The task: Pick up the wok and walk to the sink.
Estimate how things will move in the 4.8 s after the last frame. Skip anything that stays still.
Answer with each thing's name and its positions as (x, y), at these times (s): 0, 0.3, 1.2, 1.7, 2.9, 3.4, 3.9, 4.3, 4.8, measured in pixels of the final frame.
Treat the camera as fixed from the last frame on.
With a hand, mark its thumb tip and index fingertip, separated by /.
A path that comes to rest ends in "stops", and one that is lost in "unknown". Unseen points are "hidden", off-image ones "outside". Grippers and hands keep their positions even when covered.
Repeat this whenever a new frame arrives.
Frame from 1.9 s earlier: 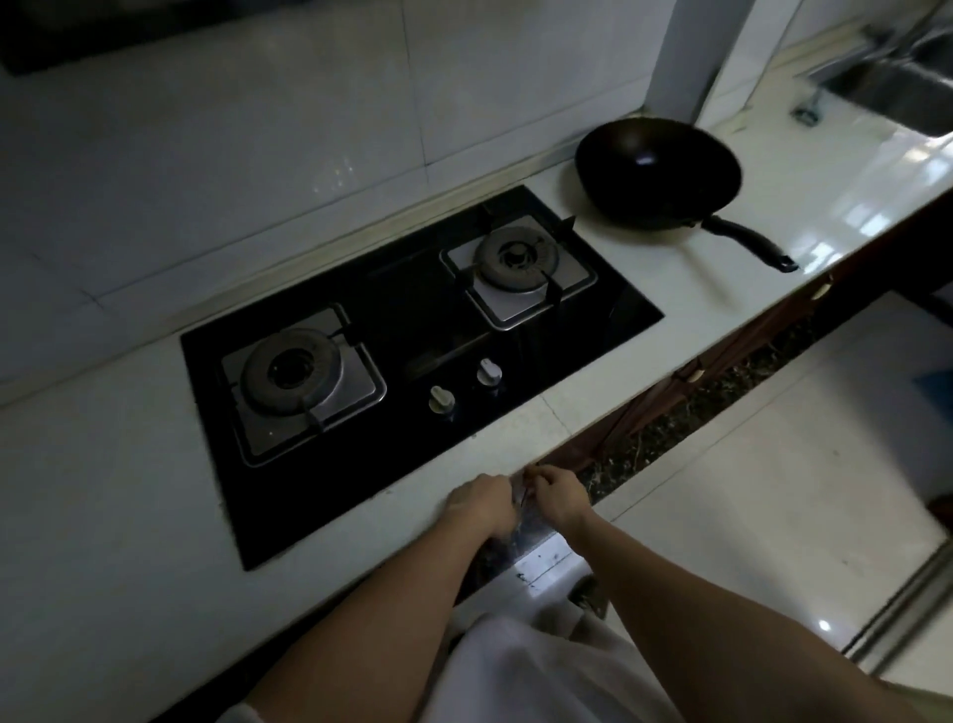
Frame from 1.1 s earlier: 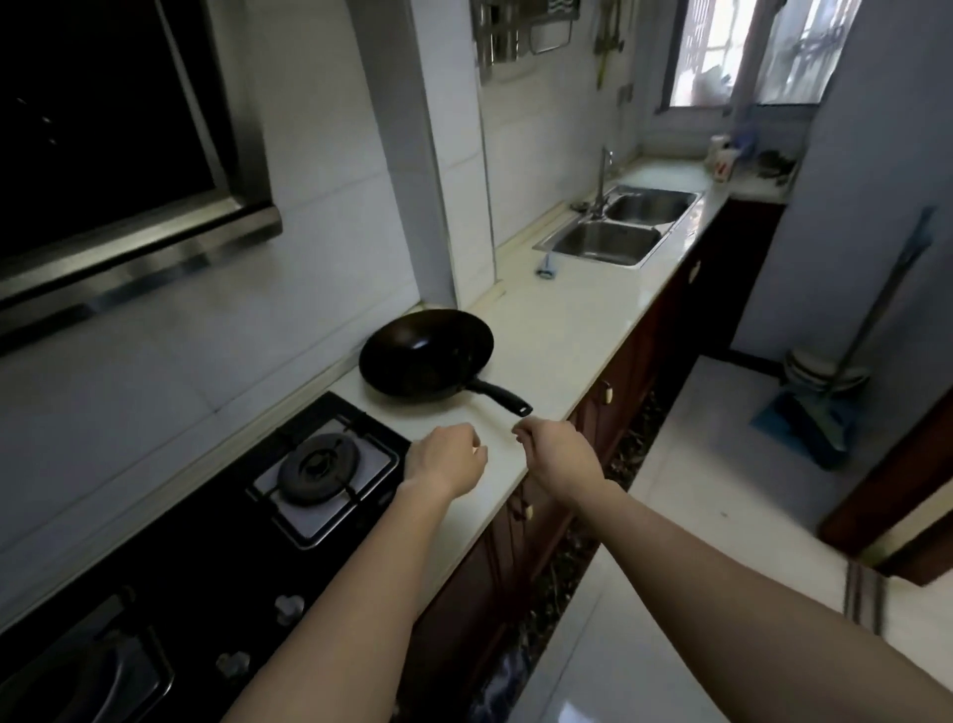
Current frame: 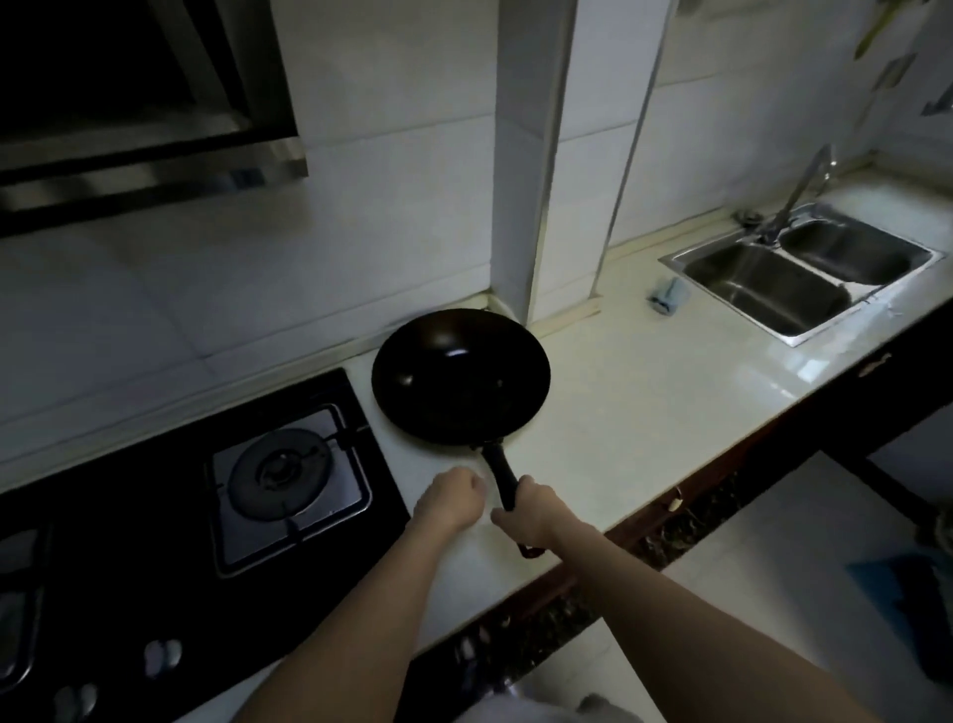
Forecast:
black wok: (462, 377) (464, 376) (576, 386) (710, 365) (817, 274) (796, 271) (793, 268) (788, 280) (781, 285)
left hand: (479, 481)/(475, 504) (518, 458)/(522, 480) (645, 504)/(637, 510) (805, 483)/(802, 486) (890, 339)/(891, 335) (886, 322)/(894, 316) (867, 308)/(876, 304) (867, 313)/(887, 304) (859, 303)/(877, 304)
right hand: (493, 514)/(516, 507) (501, 505)/(502, 509) (624, 560)/(637, 572) (782, 534)/(799, 543) (886, 359)/(895, 366) (900, 343)/(905, 345) (890, 319)/(899, 317) (894, 320)/(897, 322) (878, 314)/(879, 316)

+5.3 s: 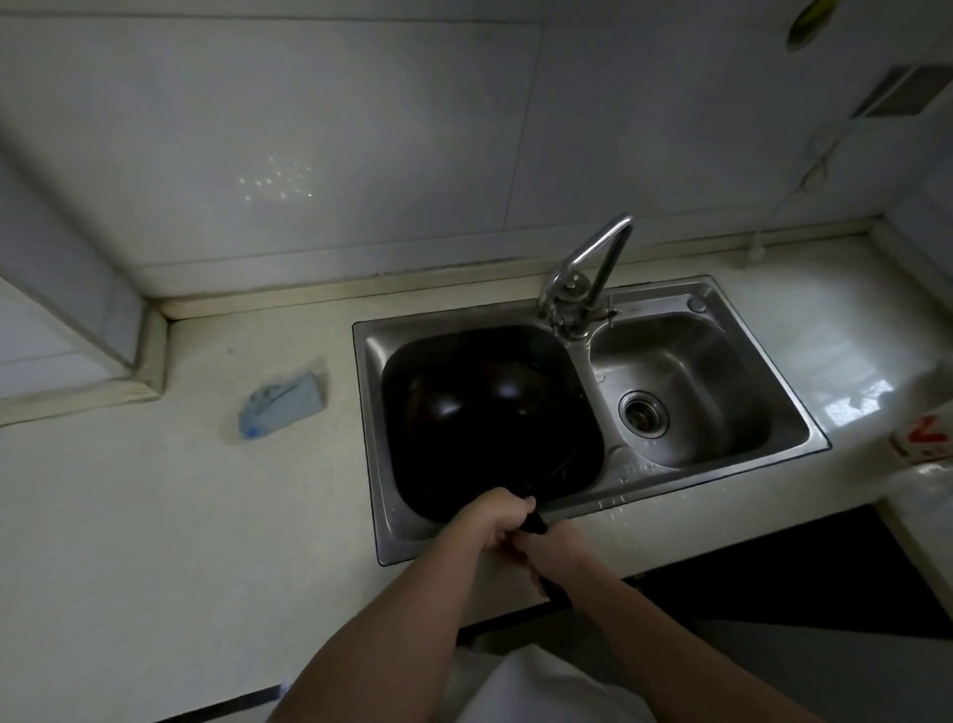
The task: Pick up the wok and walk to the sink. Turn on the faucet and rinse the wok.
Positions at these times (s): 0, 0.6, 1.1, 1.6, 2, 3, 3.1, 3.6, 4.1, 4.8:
left hand: (536, 497)/(521, 516) (530, 483)/(508, 496) (611, 375)/(601, 380) (625, 328)/(610, 315) (641, 275)/(623, 277) (605, 237)/(582, 264) (603, 237)/(581, 263) (601, 237)/(572, 262) (602, 238)/(574, 264) (609, 248)/(582, 271)
right hand: (516, 536)/(524, 554) (545, 508)/(548, 539) (634, 364)/(627, 377) (621, 302)/(619, 326) (616, 305)/(611, 323) (614, 317)/(608, 317) stops

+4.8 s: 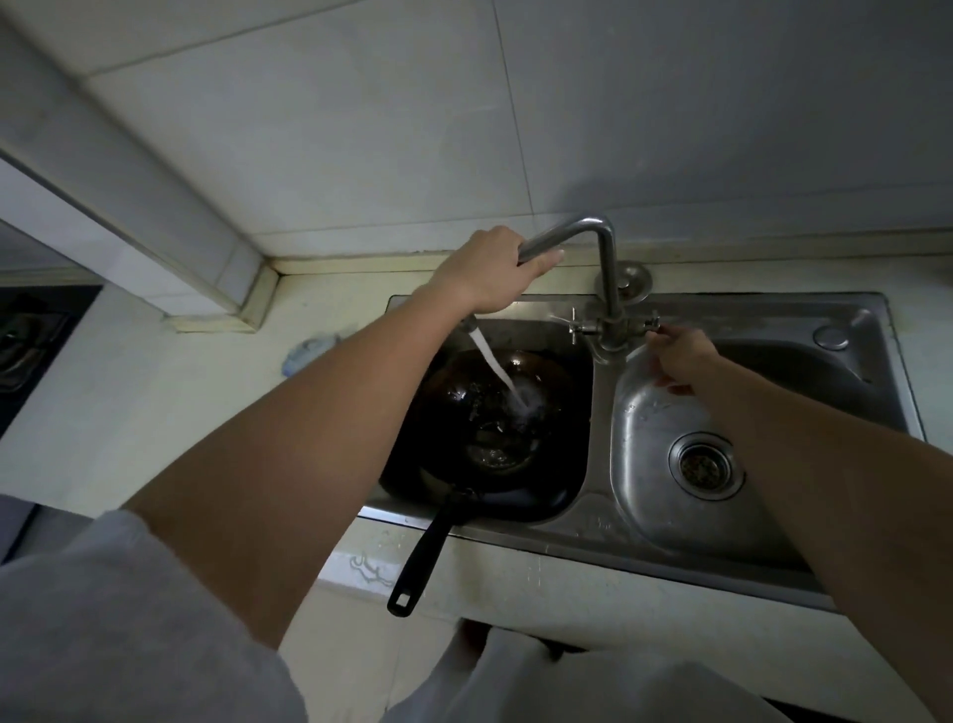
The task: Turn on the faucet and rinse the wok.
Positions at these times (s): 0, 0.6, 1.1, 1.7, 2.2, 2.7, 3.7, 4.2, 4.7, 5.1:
chrome swivel faucet: (551, 239) (558, 243) (541, 219) (562, 251) (563, 250) (538, 216) (559, 248) (543, 228) (539, 233) (536, 239)
left hand: (561, 252)/(515, 279) (564, 257)/(530, 287) (527, 230)/(505, 251) (553, 273)/(537, 292) (551, 275)/(543, 295) (517, 229)/(505, 246) (546, 271)/(533, 291) (520, 245)/(500, 267) (524, 247)/(506, 267) (438, 312)/(429, 305)
right hand: (651, 333)/(646, 335) (652, 324)/(648, 321) (638, 336)/(638, 340) (655, 330)/(653, 334) (655, 321)/(649, 329) (636, 343)/(643, 356) (651, 326)/(655, 342) (646, 338)/(648, 352) (646, 337)/(650, 351) (609, 427)/(598, 452)

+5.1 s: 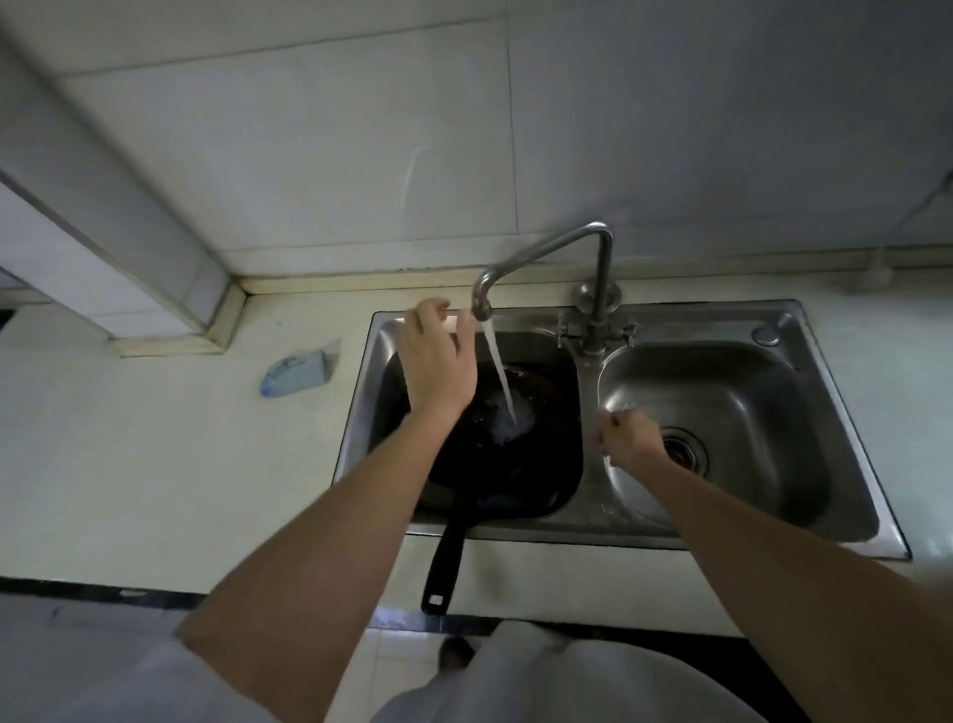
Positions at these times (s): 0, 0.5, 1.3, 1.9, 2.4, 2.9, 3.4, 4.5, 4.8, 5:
black wok: (487, 429) (487, 429) (476, 428) (478, 425) (494, 426) (478, 396) (463, 421) (495, 413) (475, 381) (458, 371)
left hand: (465, 311)/(450, 307) (446, 480)/(450, 502) (470, 510)/(463, 522) (516, 550)/(515, 568) (512, 545)/(496, 565) (506, 535)/(503, 570) (469, 538)/(467, 566) (522, 563)/(496, 589) (507, 544)/(487, 586) (498, 534)/(483, 582)
right hand: (604, 420)/(596, 445) (458, 514)/(464, 551) (450, 550)/(445, 564) (478, 602)/(469, 624) (476, 597)/(468, 614) (480, 591)/(469, 607) (433, 574)/(437, 597) (484, 617)/(500, 618) (471, 602)/(473, 608) (462, 597)/(462, 603)

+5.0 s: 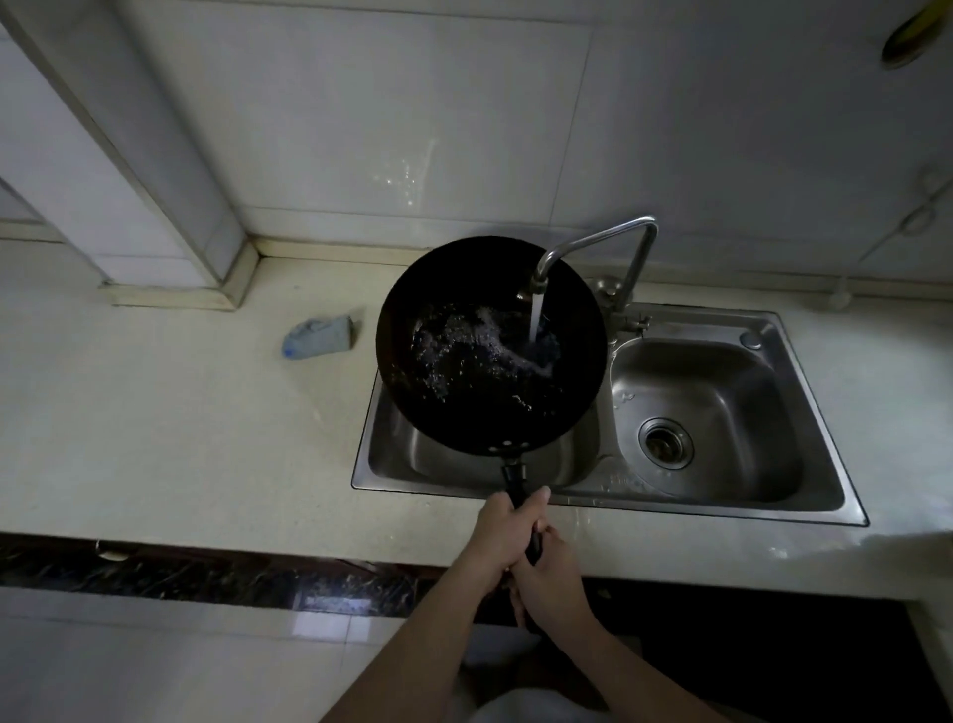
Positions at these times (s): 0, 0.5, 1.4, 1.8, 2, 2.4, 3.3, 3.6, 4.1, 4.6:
black wok: (491, 346) (488, 326) (499, 391) (512, 373) (498, 348) (486, 323) (520, 399) (530, 395) (503, 344) (476, 315)
left hand: (547, 488)/(537, 529) (527, 470)/(523, 506) (542, 485)/(544, 498) (602, 454)/(571, 482) (586, 465)/(570, 480) (563, 468)/(558, 498) (582, 477)/(576, 488) (603, 466)/(591, 490) (593, 475)/(579, 492) (560, 459)/(559, 489)
right hand: (511, 546)/(511, 551) (501, 535)/(495, 529) (520, 529)/(515, 529) (575, 514)/(578, 480) (571, 522)/(568, 497) (541, 537)/(539, 518) (569, 518)/(566, 518) (586, 518)/(582, 478) (580, 533)/(579, 511) (542, 526)/(536, 525)

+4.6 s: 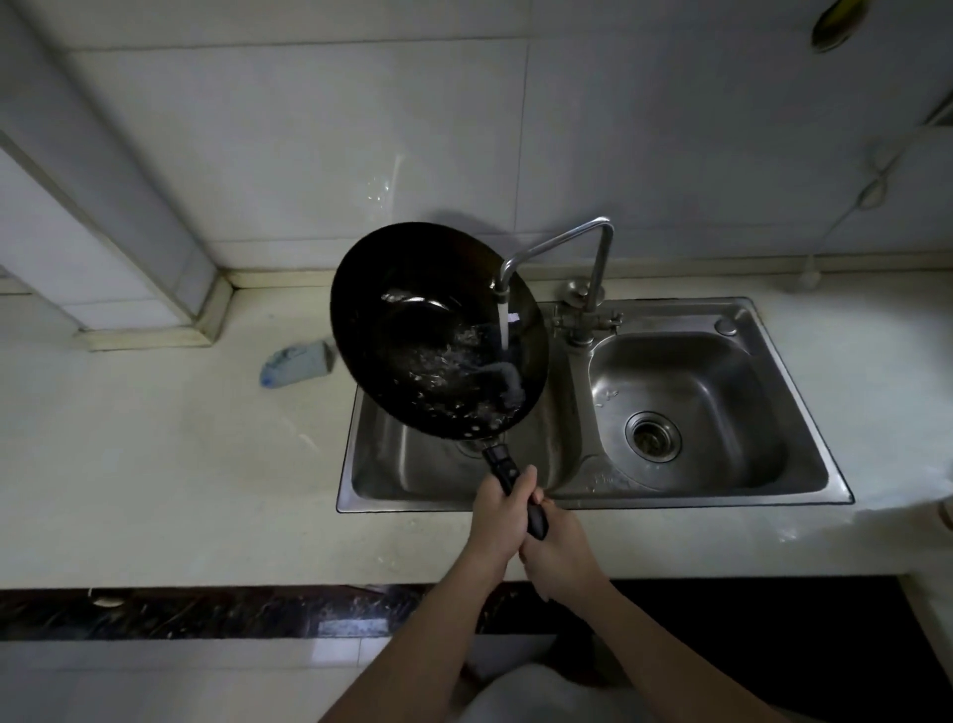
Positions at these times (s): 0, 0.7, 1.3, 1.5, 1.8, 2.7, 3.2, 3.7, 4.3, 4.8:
black wok: (439, 331) (475, 419) (474, 370) (464, 353) (460, 339) (501, 402) (475, 351) (473, 336) (483, 415) (457, 365)
left hand: (535, 466)/(534, 496) (541, 472)/(542, 490) (582, 462)/(564, 490) (579, 470)/(561, 495) (548, 483)/(539, 508) (578, 456)/(575, 492) (575, 478)/(566, 510) (537, 469)/(537, 495) (556, 484)/(545, 498) (568, 471)/(543, 495)
right hand: (522, 535)/(515, 534) (532, 513)/(534, 521) (567, 532)/(569, 504) (551, 539)/(553, 527) (528, 536)/(522, 538) (560, 514)/(549, 471) (545, 550)/(544, 533) (526, 551)/(513, 540) (537, 525)/(534, 524) (541, 528)/(547, 512)

